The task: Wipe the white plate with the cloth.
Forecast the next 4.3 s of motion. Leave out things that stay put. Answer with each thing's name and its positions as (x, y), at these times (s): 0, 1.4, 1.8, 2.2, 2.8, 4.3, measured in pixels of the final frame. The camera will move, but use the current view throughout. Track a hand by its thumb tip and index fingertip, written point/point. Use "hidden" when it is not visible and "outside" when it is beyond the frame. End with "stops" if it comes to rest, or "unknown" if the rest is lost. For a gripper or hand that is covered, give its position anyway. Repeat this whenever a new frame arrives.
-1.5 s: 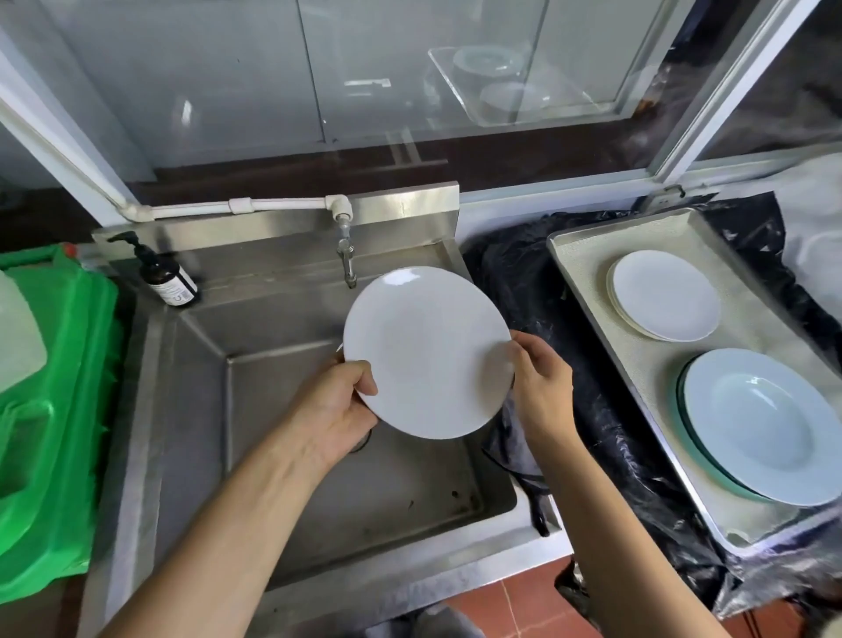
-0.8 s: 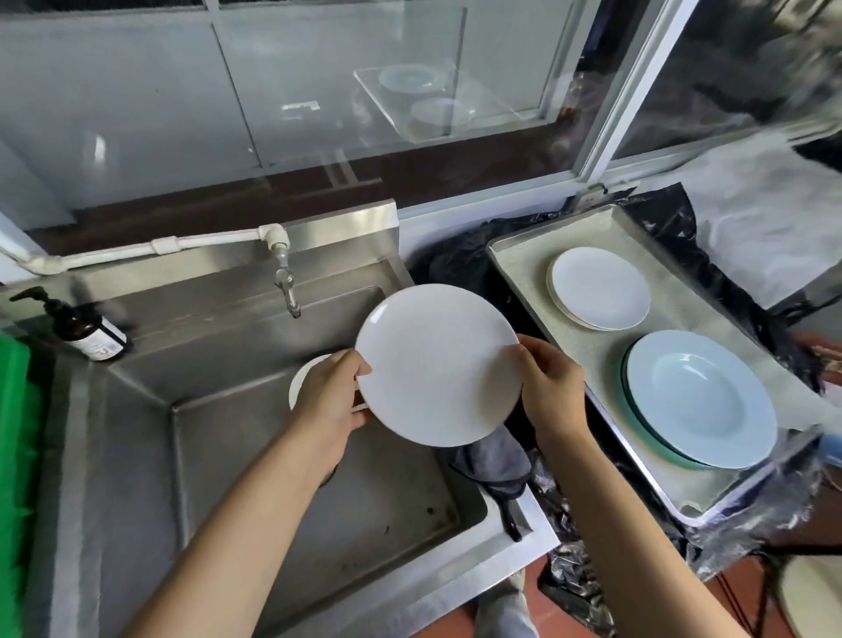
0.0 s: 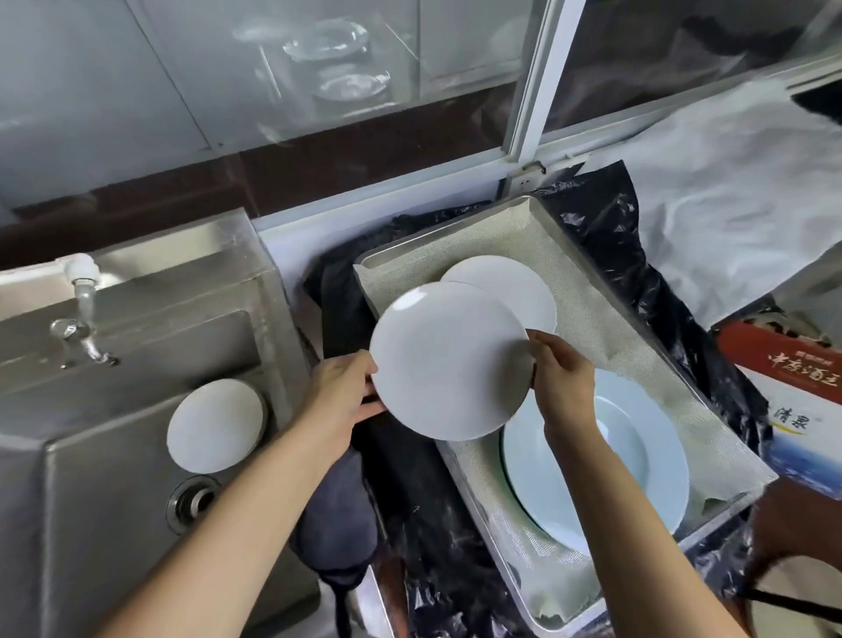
white plate: (451, 360) (495, 306) stops
left hand: (374, 363)/(388, 360) (433, 329)/(439, 310) (352, 369)/(371, 344) (207, 455)/(230, 425) (3, 573)/(24, 540) (160, 478)/(162, 452)
right hand: (534, 345)/(525, 331) (520, 303)/(513, 286) (449, 330)/(434, 317) (321, 386)/(305, 379) (154, 498)/(128, 494) (253, 422)/(255, 410)

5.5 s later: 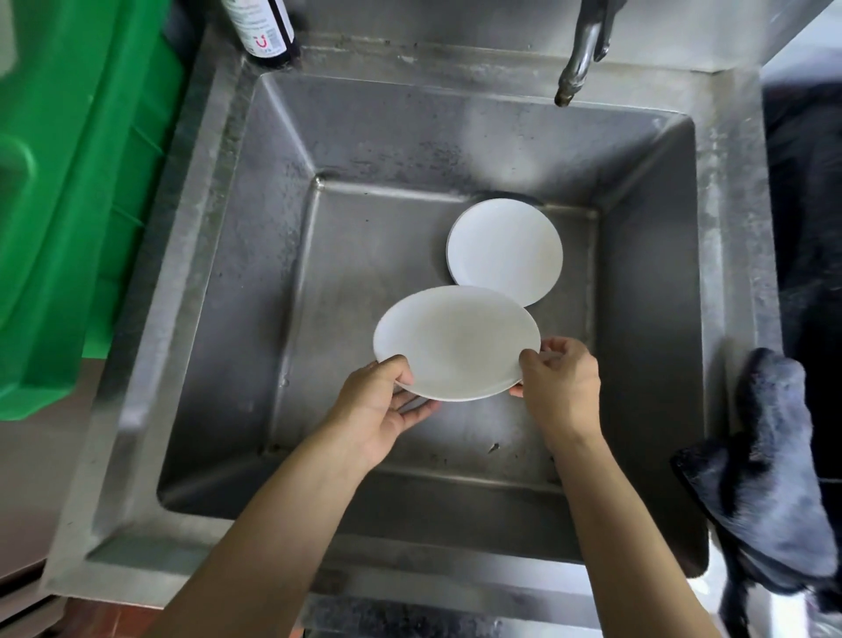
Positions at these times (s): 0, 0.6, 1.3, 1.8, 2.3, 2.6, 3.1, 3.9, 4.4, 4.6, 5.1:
white plate: (457, 342) (487, 326) (627, 374) (786, 353) outside hidden hidden hidden hidden hidden hidden
gray and yellow cloth: (770, 474) (770, 474) (757, 428) outside hidden hidden hidden hidden hidden hidden hidden
left hand: (406, 385)/(414, 360) (450, 409)/(456, 343) (544, 462)/(575, 373) (614, 463)/(685, 397) (658, 389)/(791, 315) unknown
right hand: (532, 356)/(536, 349) (576, 378)/(584, 365) (718, 462)/(803, 418) outside unknown

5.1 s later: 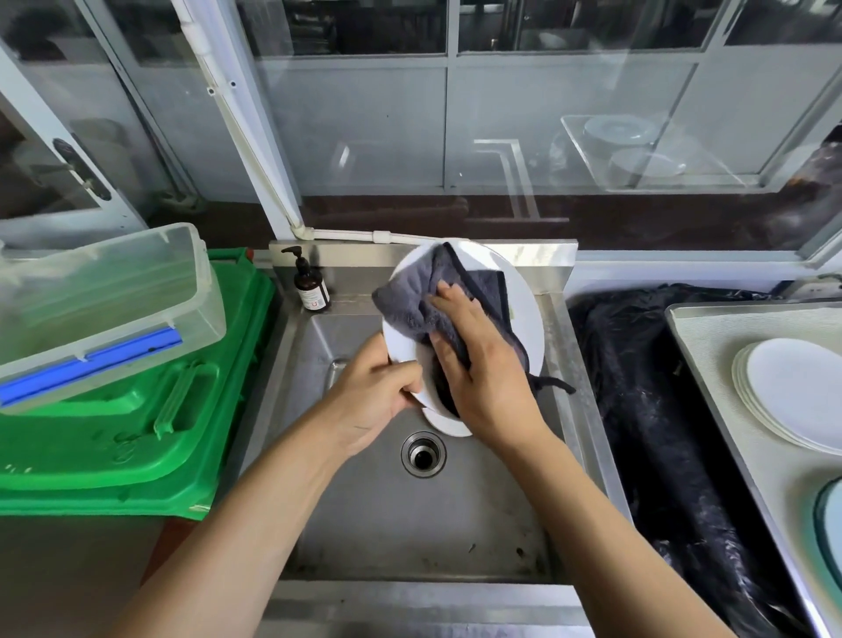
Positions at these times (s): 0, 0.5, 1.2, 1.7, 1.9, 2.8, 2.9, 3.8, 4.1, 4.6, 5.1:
white plate: (464, 330) (455, 332) (429, 319) (436, 297) (436, 313) (420, 314) (416, 309) (436, 301) (453, 306) (443, 319) (442, 345)
gray and yellow cloth: (447, 300) (440, 291) (488, 276) (455, 341) (486, 329) (468, 301) (451, 331) (488, 366) (509, 390) (505, 411) (518, 328)
left hand: (411, 385)/(421, 357) (410, 389)/(417, 360) (398, 379)/(393, 355) (389, 363)/(403, 331) (396, 372)/(403, 340) (389, 370)/(389, 350) (387, 367)/(399, 340) (399, 319)/(401, 307) (388, 364)/(390, 350) (392, 362)/(398, 320) (396, 385)/(409, 345)
right hand: (437, 342)/(429, 308) (434, 322)/(428, 288) (479, 302)/(479, 276) (448, 368)/(438, 341) (490, 351)/(490, 327) (473, 330)/(466, 304) (460, 355)/(451, 328) (469, 347)/(477, 344) (506, 336)/(505, 307) (505, 347)/(499, 326) (530, 312)/(518, 308)

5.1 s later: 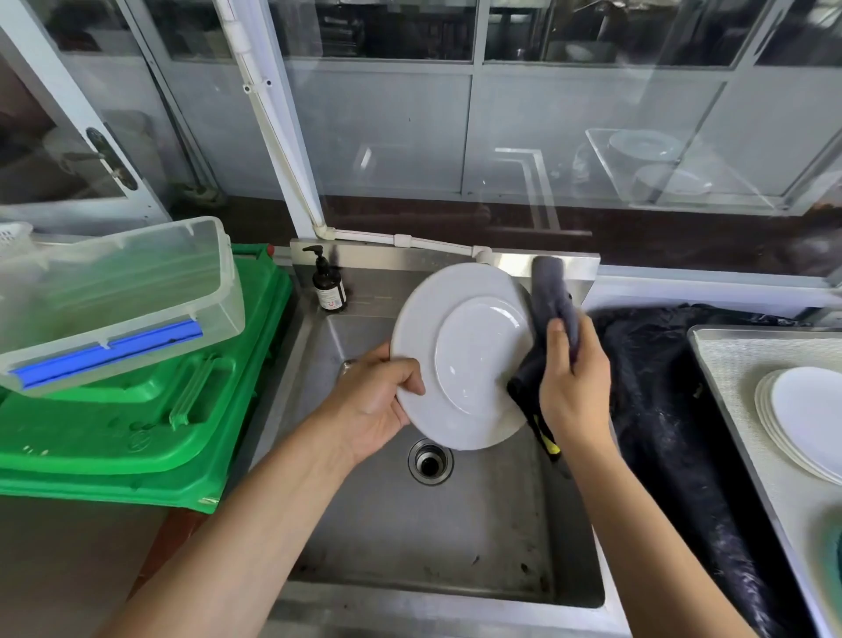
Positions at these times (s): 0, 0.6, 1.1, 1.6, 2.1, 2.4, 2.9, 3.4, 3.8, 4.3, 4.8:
white plate: (467, 355) (460, 348) (450, 308) (455, 327) (454, 332) (451, 337) (455, 319) (445, 284) (457, 314) (453, 333) (454, 328)
gray and yellow cloth: (545, 342) (437, 301) (448, 367) (519, 306) (453, 323) (460, 274) (528, 299) (456, 355) (517, 299) (460, 288) (450, 311)
left hand: (419, 393)/(434, 353) (418, 391)/(435, 374) (422, 340)/(428, 311) (423, 373)/(434, 330) (418, 379)/(433, 348) (424, 373)/(441, 349) (420, 369)/(424, 338) (418, 330)/(425, 298) (430, 367)/(438, 332) (420, 378)/(434, 358) (414, 378)/(436, 347)
right hand: (558, 326)/(545, 322) (441, 333)/(429, 302) (453, 406)/(447, 367) (526, 324)/(520, 310) (461, 354)/(461, 316) (456, 308)/(457, 269) (544, 302)/(530, 308) (440, 405)/(442, 357) (529, 316)/(525, 298) (457, 313)/(458, 275) (448, 343)/(448, 304)

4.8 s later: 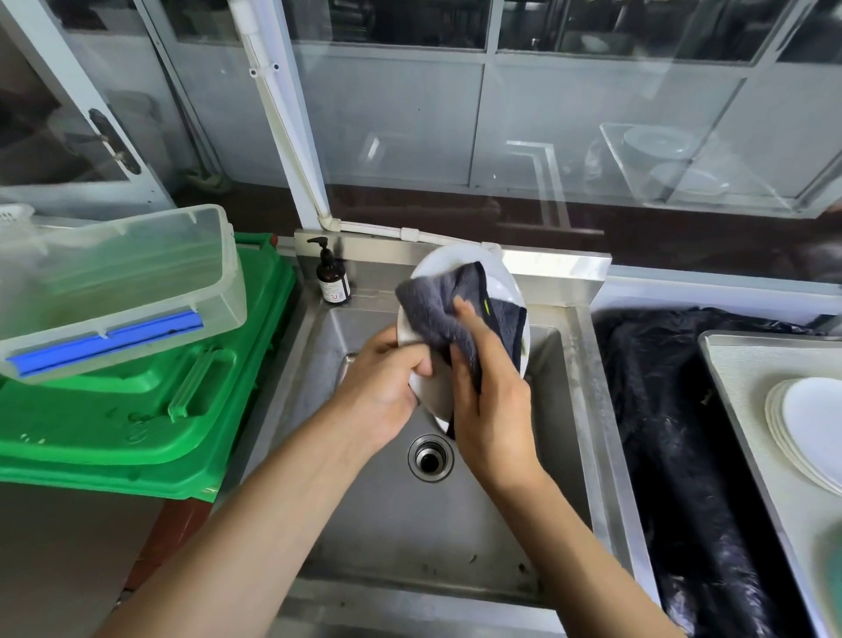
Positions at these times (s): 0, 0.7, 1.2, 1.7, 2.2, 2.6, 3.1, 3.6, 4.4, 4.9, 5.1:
white plate: (463, 330) (447, 313) (428, 307) (470, 339) (468, 337) (474, 351) (465, 328) (473, 356) (555, 437) (596, 451) (632, 461)
gray and yellow cloth: (460, 313) (504, 340) (482, 329) (535, 395) (545, 391) (513, 309) (476, 347) (535, 377) (621, 502) (631, 547) (631, 547)
left hand: (421, 381)/(444, 349) (414, 351)/(422, 312) (442, 315)/(442, 304) (397, 365)/(397, 346) (403, 383)/(411, 350) (417, 386)/(429, 365) (404, 376)/(419, 342) (418, 399)/(437, 367) (497, 461)/(520, 430) (544, 454)/(558, 425) (572, 428)/(581, 425)
right hand: (458, 347)/(458, 306) (499, 373)/(503, 340) (494, 369)/(492, 329) (541, 352)/(541, 354) (562, 367)/(557, 353) (480, 353)/(472, 297) (466, 395)/(448, 345) (542, 418)/(536, 379) (623, 511)/(610, 488) (696, 491)/(682, 483) (740, 503)/(725, 499)

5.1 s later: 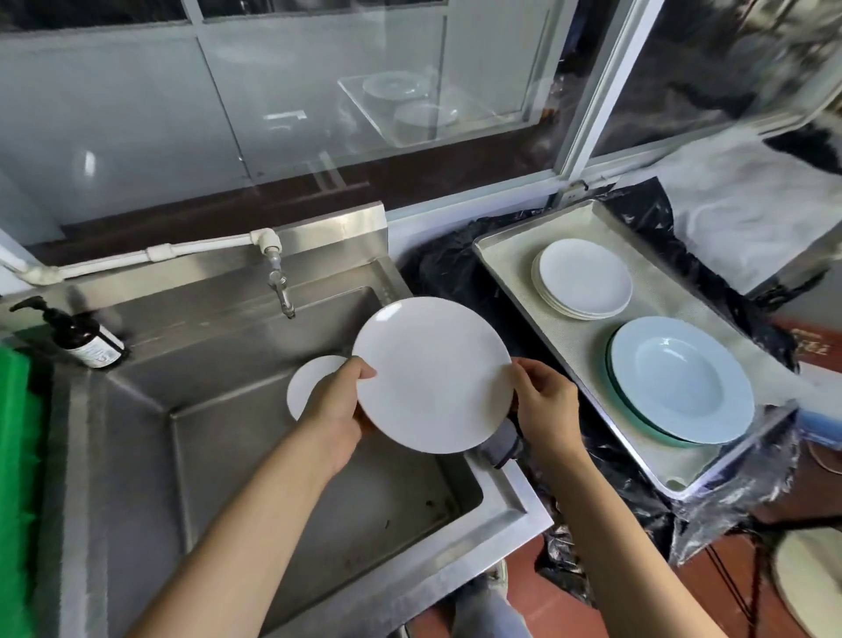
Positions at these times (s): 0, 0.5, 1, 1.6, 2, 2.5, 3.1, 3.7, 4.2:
white plate: (433, 375) (551, 333) (604, 295) (595, 273) (590, 272) (591, 272) (591, 272) hidden hidden
left hand: (374, 374)/(383, 368) (492, 331)/(494, 322) (550, 289)/(558, 293) (553, 274)/(568, 269) (552, 275)/(553, 266) (541, 280)/(554, 266) (395, 362)/(411, 343) (281, 430)/(292, 411) (295, 420)/(290, 404)
right hand: (515, 364)/(503, 367) (617, 327)/(608, 323) (661, 293)/(647, 278) (644, 272)/(629, 266) (635, 270)/(628, 267) (597, 269)/(587, 262) (461, 329)/(448, 322) (365, 389)/(352, 381) (365, 386)/(366, 374)

